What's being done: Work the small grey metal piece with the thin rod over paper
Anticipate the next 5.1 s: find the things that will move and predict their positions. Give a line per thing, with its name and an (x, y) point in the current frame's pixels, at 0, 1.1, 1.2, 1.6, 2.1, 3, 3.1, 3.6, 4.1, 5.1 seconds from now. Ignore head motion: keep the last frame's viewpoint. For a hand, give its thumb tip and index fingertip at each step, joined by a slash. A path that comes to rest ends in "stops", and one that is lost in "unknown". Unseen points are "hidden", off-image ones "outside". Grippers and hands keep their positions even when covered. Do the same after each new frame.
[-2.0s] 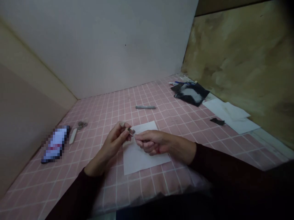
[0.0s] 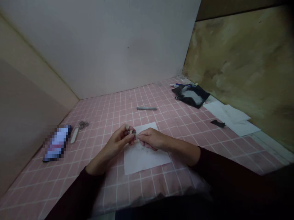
small grey metal ring piece: (132, 134) (127, 133) (126, 132) (125, 132) (131, 136) (132, 135) (133, 136) (132, 138) stops
thin metal rod with red handle: (136, 136) (138, 129) (137, 124) (135, 127) (133, 125) (137, 123) (135, 123) (134, 125) (134, 125) (137, 122)
left hand: (134, 134)/(134, 132) (127, 127)/(129, 135) (126, 127)/(129, 133) (124, 129)/(129, 132) (131, 133)/(137, 133) (130, 134)/(135, 135) (131, 134)/(136, 136) (131, 133)/(135, 140) (129, 130)/(134, 141) (130, 133)/(134, 141)
right hand: (137, 136)/(143, 144) (141, 132)/(146, 136) (142, 127)/(148, 134) (138, 129)/(144, 138) (130, 135)/(133, 133) (134, 130)/(136, 133) (132, 133)/(134, 134) (132, 133)/(137, 139) (133, 133)/(133, 136) (134, 131)/(137, 131)

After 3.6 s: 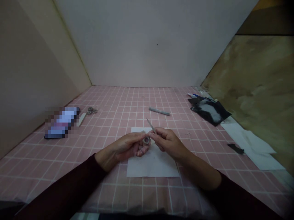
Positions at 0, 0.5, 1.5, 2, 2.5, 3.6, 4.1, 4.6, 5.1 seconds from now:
small grey metal ring piece: (147, 140) (144, 140) (146, 140) (147, 136) (147, 132) (145, 132) (146, 133) (147, 135) (144, 134)
thin metal rod with red handle: (152, 126) (152, 126) (156, 124) (153, 126) (156, 123) (151, 139) (150, 140) (150, 141) (148, 135)
left hand: (146, 134)/(149, 142) (145, 130)/(148, 143) (146, 133)/(148, 144) (147, 133)/(151, 131) (147, 134)/(149, 129) (147, 135)/(146, 130) (148, 136)/(147, 131) (149, 137)/(148, 133) (145, 132)/(146, 137)
right hand: (149, 134)/(152, 142) (150, 135)/(147, 137) (151, 133)/(152, 133) (149, 136)/(150, 138) (159, 126)/(157, 135) (152, 139)/(154, 148) (150, 140)/(153, 149) (152, 141)/(155, 148) (156, 138)/(153, 140)

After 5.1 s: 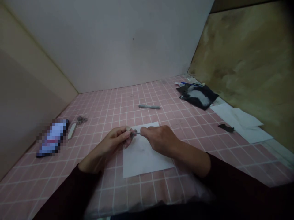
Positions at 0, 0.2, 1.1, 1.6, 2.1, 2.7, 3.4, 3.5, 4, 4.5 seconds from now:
left hand: (131, 132)/(134, 136) (129, 131)/(133, 139) (132, 135)/(133, 142) (135, 135)/(134, 131) (133, 135)/(134, 139) (135, 136)/(136, 133) (135, 135)/(131, 130) (135, 136)/(131, 130) (134, 132)/(134, 136) (134, 130)/(135, 131)
right hand: (145, 135)/(143, 138) (145, 136)/(143, 139) (146, 138)/(144, 141) (139, 139)/(143, 145) (145, 138)/(144, 141) (141, 140)/(145, 146) (140, 140)/(145, 145) (140, 141)/(145, 146) (144, 135)/(144, 138) (141, 139)/(144, 146)

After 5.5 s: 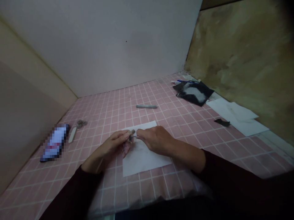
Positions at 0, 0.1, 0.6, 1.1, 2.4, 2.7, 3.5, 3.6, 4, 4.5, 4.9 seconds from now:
small grey metal ring piece: (130, 137) (130, 139) (124, 132) (124, 130) (126, 131) (128, 132) (129, 134) (129, 134) (121, 126) (133, 132) (136, 128)
thin metal rod with red handle: (135, 136) (135, 137) (138, 123) (138, 122) (136, 130) (136, 132) (136, 135) (136, 136) (134, 127) (134, 123) (135, 122)
left hand: (129, 134)/(131, 143) (129, 134)/(130, 144) (123, 132)/(128, 131) (124, 132)/(126, 128) (125, 129)/(125, 130) (128, 135)/(128, 127) (131, 137)/(131, 131) (130, 138)/(130, 132) (123, 128)/(123, 125) (132, 137)/(132, 131) (131, 138)/(128, 134)
right hand: (140, 137)/(141, 140) (142, 137)/(141, 139) (144, 125)/(147, 130) (143, 126)/(145, 131) (140, 131)/(143, 137) (138, 131)/(142, 138) (136, 135)/(140, 141) (135, 135)/(139, 141) (136, 130)/(144, 135) (131, 134)/(133, 137) (136, 127)/(135, 130)

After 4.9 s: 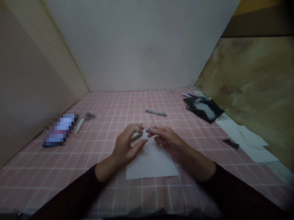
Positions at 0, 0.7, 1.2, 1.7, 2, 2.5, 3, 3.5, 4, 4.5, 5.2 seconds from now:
small grey metal ring piece: (150, 131) hidden hidden hidden hidden (146, 136) (142, 132) (140, 130) (137, 128) (134, 125) (129, 125)
thin metal rod with red handle: (149, 125) (150, 126) (154, 127) (150, 129) (150, 127) (149, 126) (152, 123) (154, 127) (153, 124) (154, 124) (168, 132)
left hand: (145, 140)/(143, 135) (156, 174)/(155, 170) (155, 181)/(157, 173) (157, 180)/(154, 172) (156, 170)/(155, 164) (148, 144)/(147, 138) (143, 136)/(144, 132) (138, 129)/(143, 126) (137, 128)/(138, 126) (135, 125)/(135, 125) (129, 124)/(132, 123)
right hand: (150, 130)/(148, 133) (148, 141)/(147, 142) (148, 144)/(149, 147) (147, 144)/(148, 148) (147, 142)/(153, 148) (148, 137)/(148, 144) (154, 126)/(149, 133) (155, 131)/(149, 128) (158, 131)/(151, 126) (160, 128)/(154, 124) (145, 140)/(138, 134)

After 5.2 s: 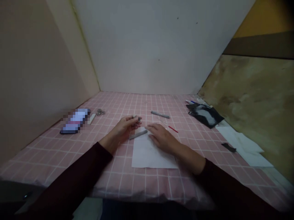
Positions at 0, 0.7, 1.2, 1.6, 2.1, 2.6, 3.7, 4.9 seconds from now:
small grey metal ring piece: (139, 119) (139, 122) (143, 125) (144, 126) (146, 128) stops
thin metal rod with red handle: (172, 128) (172, 128) (167, 124) (163, 121) (152, 127) (152, 129) (153, 131) (154, 130)
left hand: (139, 118)/(141, 118) (139, 121)/(142, 120) (143, 124)/(146, 123) (144, 125)/(147, 125) (148, 128)/(149, 128) (148, 129)/(147, 126) (151, 130)/(149, 130) (151, 132)/(148, 129)
right hand: (151, 135)/(145, 129) (146, 135)/(141, 132) (169, 126)/(167, 126) (167, 126)/(163, 126) (156, 129)/(153, 131) (159, 133)/(151, 131) (157, 135)/(157, 138) (158, 135)/(157, 138)

